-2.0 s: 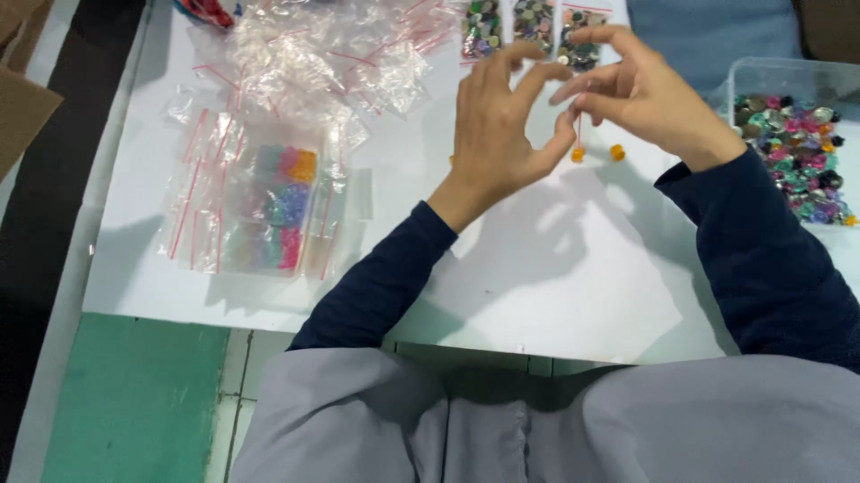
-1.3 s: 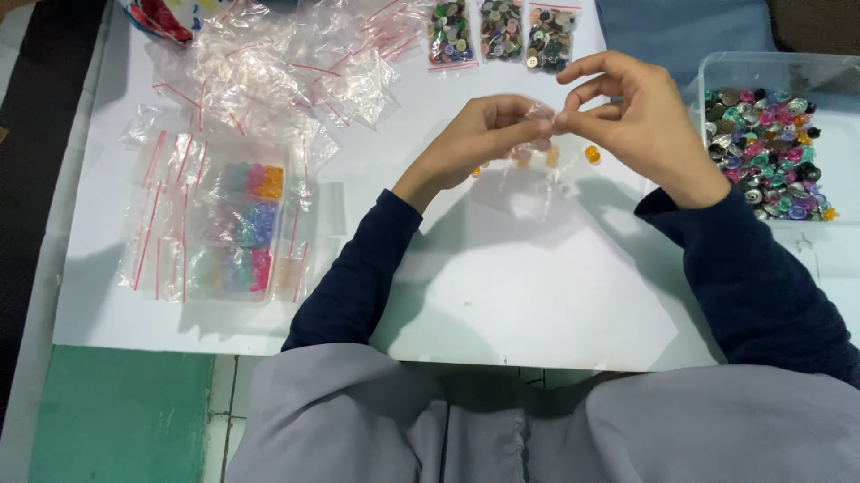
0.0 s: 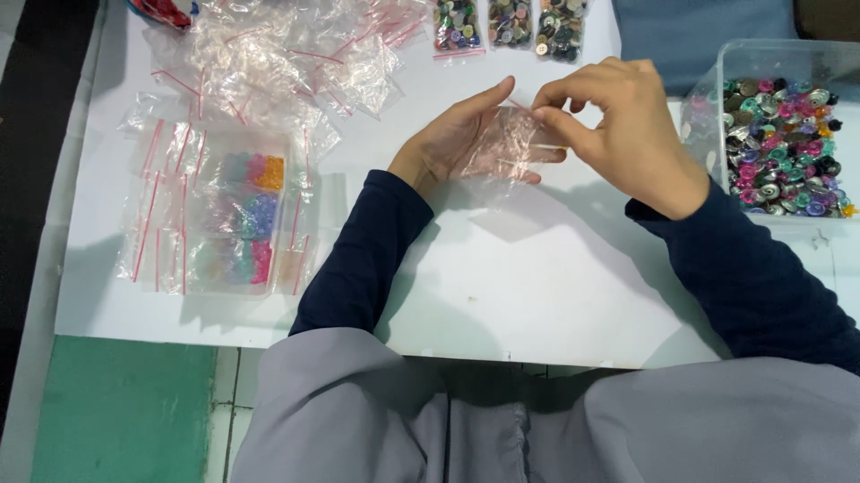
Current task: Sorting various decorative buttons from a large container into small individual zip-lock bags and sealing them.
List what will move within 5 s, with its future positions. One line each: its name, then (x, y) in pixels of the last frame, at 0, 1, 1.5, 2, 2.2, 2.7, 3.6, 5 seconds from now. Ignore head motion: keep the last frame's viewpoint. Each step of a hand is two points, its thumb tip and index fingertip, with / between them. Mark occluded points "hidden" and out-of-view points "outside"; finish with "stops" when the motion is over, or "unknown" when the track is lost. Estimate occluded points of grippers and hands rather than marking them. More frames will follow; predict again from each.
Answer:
small clear zip-lock bag: (503, 145) (494, 181) (460, 192) (456, 203) (450, 204) (442, 198) (446, 200) (484, 187)
left hand: (505, 81)/(553, 121) (485, 157)/(513, 150) (446, 154)/(467, 152) (438, 139)/(473, 162) (427, 144)/(460, 160) (416, 159)/(460, 159) (426, 163)/(465, 156) (466, 142)/(509, 151)
right hand: (541, 115)/(542, 109) (506, 155)/(500, 151) (478, 172)/(482, 169) (477, 176)/(482, 174) (474, 170)/(477, 172) (494, 171)/(481, 156) (462, 139)/(447, 132) (508, 137)/(497, 134)

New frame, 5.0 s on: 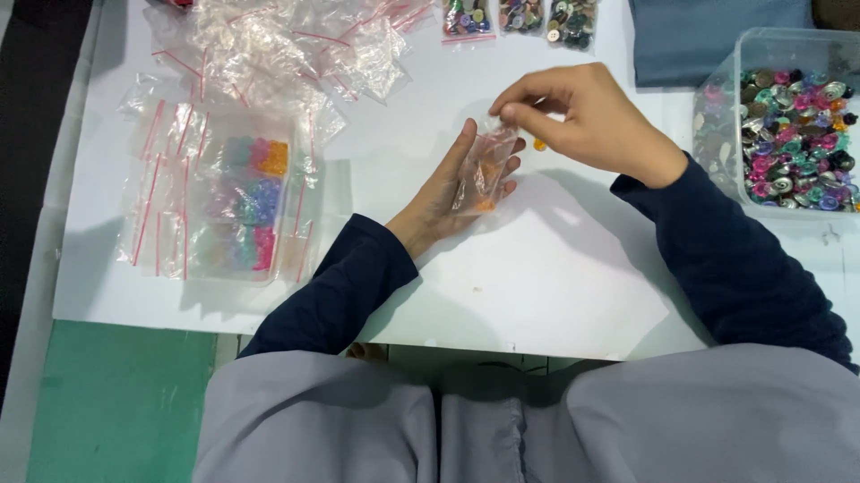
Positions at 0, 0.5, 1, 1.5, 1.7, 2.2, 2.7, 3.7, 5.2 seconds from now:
small clear zip-lock bag: (485, 169) (482, 162) (495, 167) (492, 163) (491, 163) (502, 166) (492, 164) (497, 166) (542, 102)
orange buttons: (539, 144) (539, 142) (531, 100) hidden hidden hidden hidden hidden hidden
orange buttons: (566, 138) (566, 138) (566, 138) (566, 138) (557, 132) (533, 116) hidden hidden hidden
left hand: (468, 122)/(512, 133) (452, 101)/(508, 108) (480, 122)/(519, 117) (474, 115)/(513, 115) (467, 107)/(509, 112) (494, 128)/(520, 130) (472, 112)/(518, 116) (486, 124)/(520, 125) (527, 155)/(524, 108)
right hand: (510, 116)/(499, 113) (543, 154)/(531, 136) (531, 111)/(530, 92) (560, 106)/(553, 86) (567, 138)/(565, 127) (534, 127)/(528, 109) (566, 105)/(568, 86) (513, 133)/(512, 117) (536, 131)/(535, 121)

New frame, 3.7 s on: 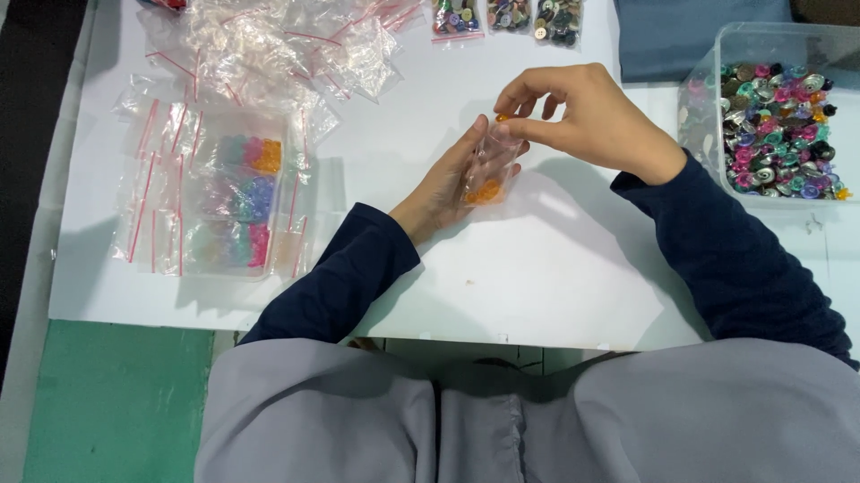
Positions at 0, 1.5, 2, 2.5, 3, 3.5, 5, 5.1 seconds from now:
small clear zip-lock bag: (490, 164) (534, 100) (539, 105) (541, 103) (549, 95) (548, 97) (516, 90) (516, 90)
left hand: (479, 122)/(513, 123) (520, 153)/(517, 106) (516, 152)/(520, 129) (519, 152)/(525, 136) (517, 145)/(518, 125) (507, 130)/(518, 120) (499, 124)/(508, 112) (496, 123)/(506, 113)
right hand: (506, 130)/(505, 115) (529, 129)/(528, 119) (535, 139)/(522, 127) (531, 133)/(518, 128) (533, 121)/(529, 116) (528, 126)/(527, 112) (541, 106)/(538, 94) (541, 109)/(538, 99)

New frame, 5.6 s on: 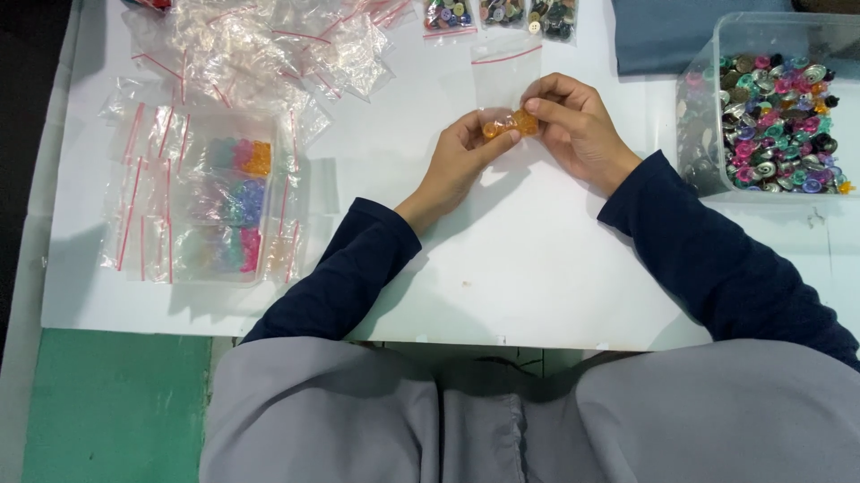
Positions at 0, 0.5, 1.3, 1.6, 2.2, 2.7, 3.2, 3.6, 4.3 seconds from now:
small clear zip-lock bag: (508, 91) (505, 102) (513, 97) (517, 101) (532, 95) (531, 101) (533, 105) (533, 100) (540, 96)
left hand: (512, 140)/(513, 117) (506, 143)/(513, 124) (511, 143)/(514, 134) (513, 144)/(517, 132) (501, 136)/(512, 119) (503, 140)/(514, 133) (505, 137)/(505, 136) (513, 138)/(518, 133) (507, 132)/(516, 120)
right hand: (531, 106)/(532, 97) (526, 124)/(520, 115) (530, 126)/(523, 116) (529, 125)/(524, 115) (532, 118)/(528, 110) (528, 127)/(522, 122) (528, 123)/(526, 119) (533, 123)/(528, 121) (526, 133)/(521, 117)

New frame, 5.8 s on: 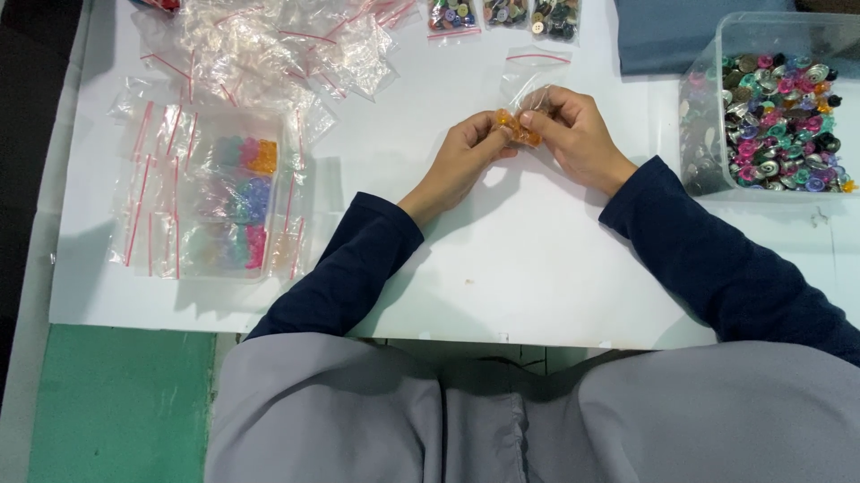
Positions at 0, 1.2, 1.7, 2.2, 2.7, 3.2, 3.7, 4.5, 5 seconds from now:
small clear zip-lock bag: (529, 97) (515, 89) (512, 95) (511, 102) (513, 94) (501, 90) (500, 84) (481, 101) (488, 96)
left hand: (504, 136)/(519, 124) (502, 123)/(509, 111) (511, 142)/(514, 115) (516, 142)/(522, 130) (513, 131)/(519, 123) (507, 126)/(510, 109) (504, 120)/(511, 102) (500, 123)/(506, 113) (501, 123)/(498, 96)
right hand: (525, 121)/(521, 115) (546, 110)/(533, 94) (535, 115)/(530, 110) (524, 128)/(523, 119) (538, 118)/(525, 101) (522, 136)/(516, 108) (523, 128)/(519, 122) stops

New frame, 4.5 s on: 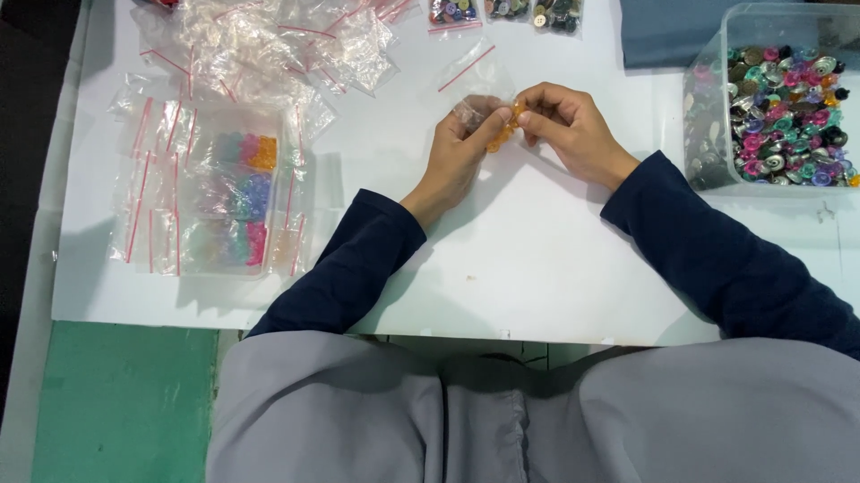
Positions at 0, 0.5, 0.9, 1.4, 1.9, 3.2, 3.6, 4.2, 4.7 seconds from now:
small clear zip-lock bag: (482, 97) (490, 92) (518, 84) (519, 90) (506, 109) (478, 185) (249, 165) (220, 230) (251, 169)
left hand: (501, 119)/(507, 110) (503, 119)/(499, 92) (499, 114)/(504, 100) (503, 118)/(509, 105) (493, 113)/(505, 104) (463, 186)/(474, 182) (198, 197)/(211, 174) (201, 252)/(182, 238) (272, 248)/(274, 252)
right hand: (523, 122)/(514, 113) (520, 125)/(519, 114) (534, 111)/(534, 103) (525, 116)/(525, 114) (513, 136)/(513, 133) (485, 145)/(476, 170) (310, 185)/(304, 181) (251, 224)/(234, 211) (290, 167)/(275, 151)

